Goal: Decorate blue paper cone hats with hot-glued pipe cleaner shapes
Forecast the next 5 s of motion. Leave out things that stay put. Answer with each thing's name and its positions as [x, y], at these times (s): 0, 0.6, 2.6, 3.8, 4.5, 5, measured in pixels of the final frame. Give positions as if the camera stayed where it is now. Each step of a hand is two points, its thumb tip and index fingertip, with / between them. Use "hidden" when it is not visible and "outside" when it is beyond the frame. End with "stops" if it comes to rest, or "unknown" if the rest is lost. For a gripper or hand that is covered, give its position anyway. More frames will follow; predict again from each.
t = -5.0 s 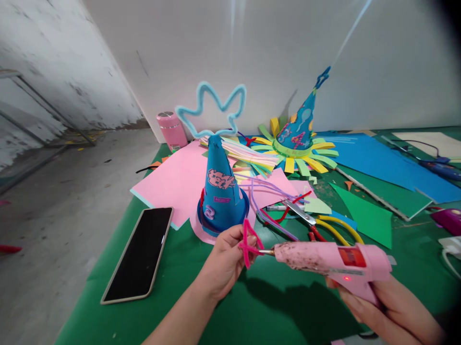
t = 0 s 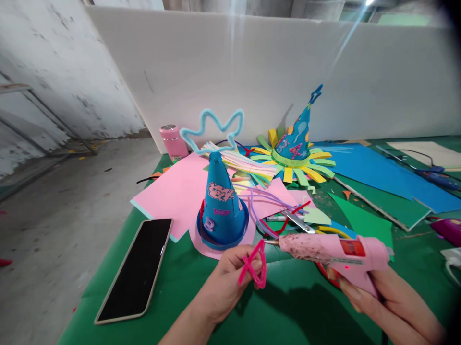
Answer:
pink pipe cleaner number 4: [254, 265] [256, 272] [256, 269] [258, 255] [240, 262] [224, 237]
pink hot glue gun: [339, 255] [333, 259] [342, 255] [354, 213] [357, 221] [357, 221]
left hand: [264, 260]/[263, 277] [267, 262]/[266, 281] [265, 263]/[264, 280] [257, 255]/[264, 268] [235, 264]/[237, 265] [220, 243]/[217, 250]
right hand: [340, 286]/[329, 259] [338, 293]/[324, 269] [349, 289]/[337, 263] [347, 212]/[348, 202] [257, 218]/[253, 188] [217, 212]/[214, 173]

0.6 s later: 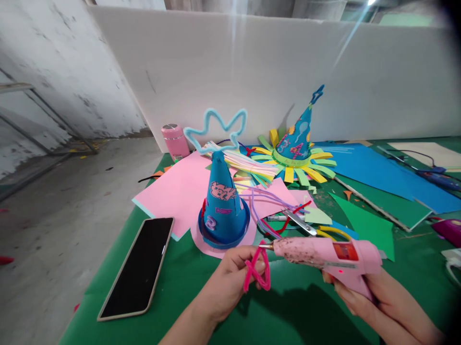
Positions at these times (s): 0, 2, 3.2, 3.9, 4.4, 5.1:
pink pipe cleaner number 4: [258, 270] [257, 267] [260, 254] [241, 260] [225, 236] [229, 229]
pink hot glue gun: [333, 258] [343, 254] [355, 213] [358, 221] stops
left hand: [268, 260]/[267, 279] [267, 261]/[265, 278] [258, 254]/[266, 267] [236, 262]/[239, 263] [222, 242]/[218, 248] [227, 233]/[221, 243]
right hand: [339, 291]/[325, 267] [350, 288]/[338, 262] [348, 212]/[349, 202] [259, 217]/[255, 187] [219, 211]/[216, 171] [220, 207]/[218, 171]

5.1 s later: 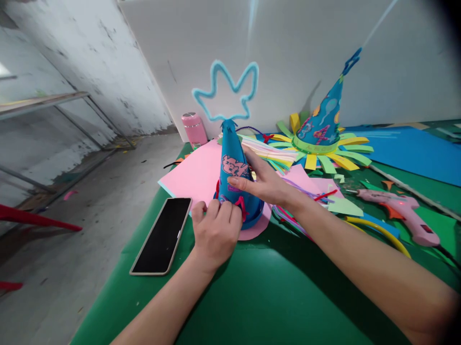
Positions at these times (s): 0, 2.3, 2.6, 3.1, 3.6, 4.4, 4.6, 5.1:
left hand: [238, 210]/[232, 220] [236, 211]/[211, 185] [237, 210]/[212, 185] stops
right hand: [229, 180]/[228, 144] [242, 211]/[245, 154] stops

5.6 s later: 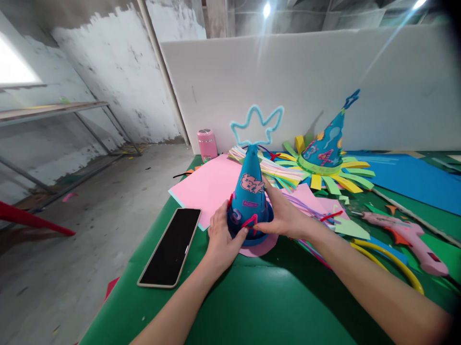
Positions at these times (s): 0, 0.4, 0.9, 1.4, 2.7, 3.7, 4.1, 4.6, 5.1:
left hand: [243, 227]/[228, 201] [242, 226]/[227, 200] [242, 224]/[226, 198] [241, 226]/[226, 198] [241, 225]/[229, 199] [253, 231]/[227, 198] [253, 233]/[226, 198] [253, 232]/[226, 198] [250, 231]/[225, 197]
right hand: [256, 228]/[259, 174] [254, 220]/[258, 172] [253, 219]/[258, 169] [258, 216]/[262, 170] [257, 234]/[262, 180] [258, 231]/[263, 178] [261, 225]/[266, 179] [251, 223]/[260, 174] [259, 230]/[262, 180]

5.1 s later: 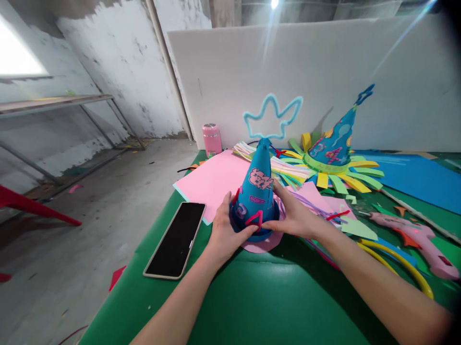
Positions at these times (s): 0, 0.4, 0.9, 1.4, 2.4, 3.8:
left hand: [255, 226]/[231, 192] [253, 226]/[231, 192] [247, 219]/[231, 190] [246, 219]/[229, 189] [260, 227]/[230, 190] [257, 225]/[232, 191]

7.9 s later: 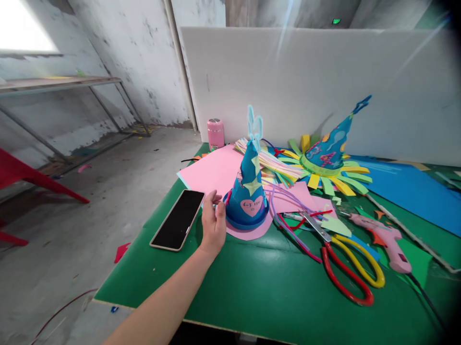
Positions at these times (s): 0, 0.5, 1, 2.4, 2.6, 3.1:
scissors with red and yellow handles: [332, 244] [332, 244] hidden [332, 225] stops
left hand: [220, 204]/[218, 191] [226, 206]/[220, 191] [235, 216]/[229, 195] [258, 240]/[267, 236] [225, 201]/[227, 201] [197, 153]/[199, 160]

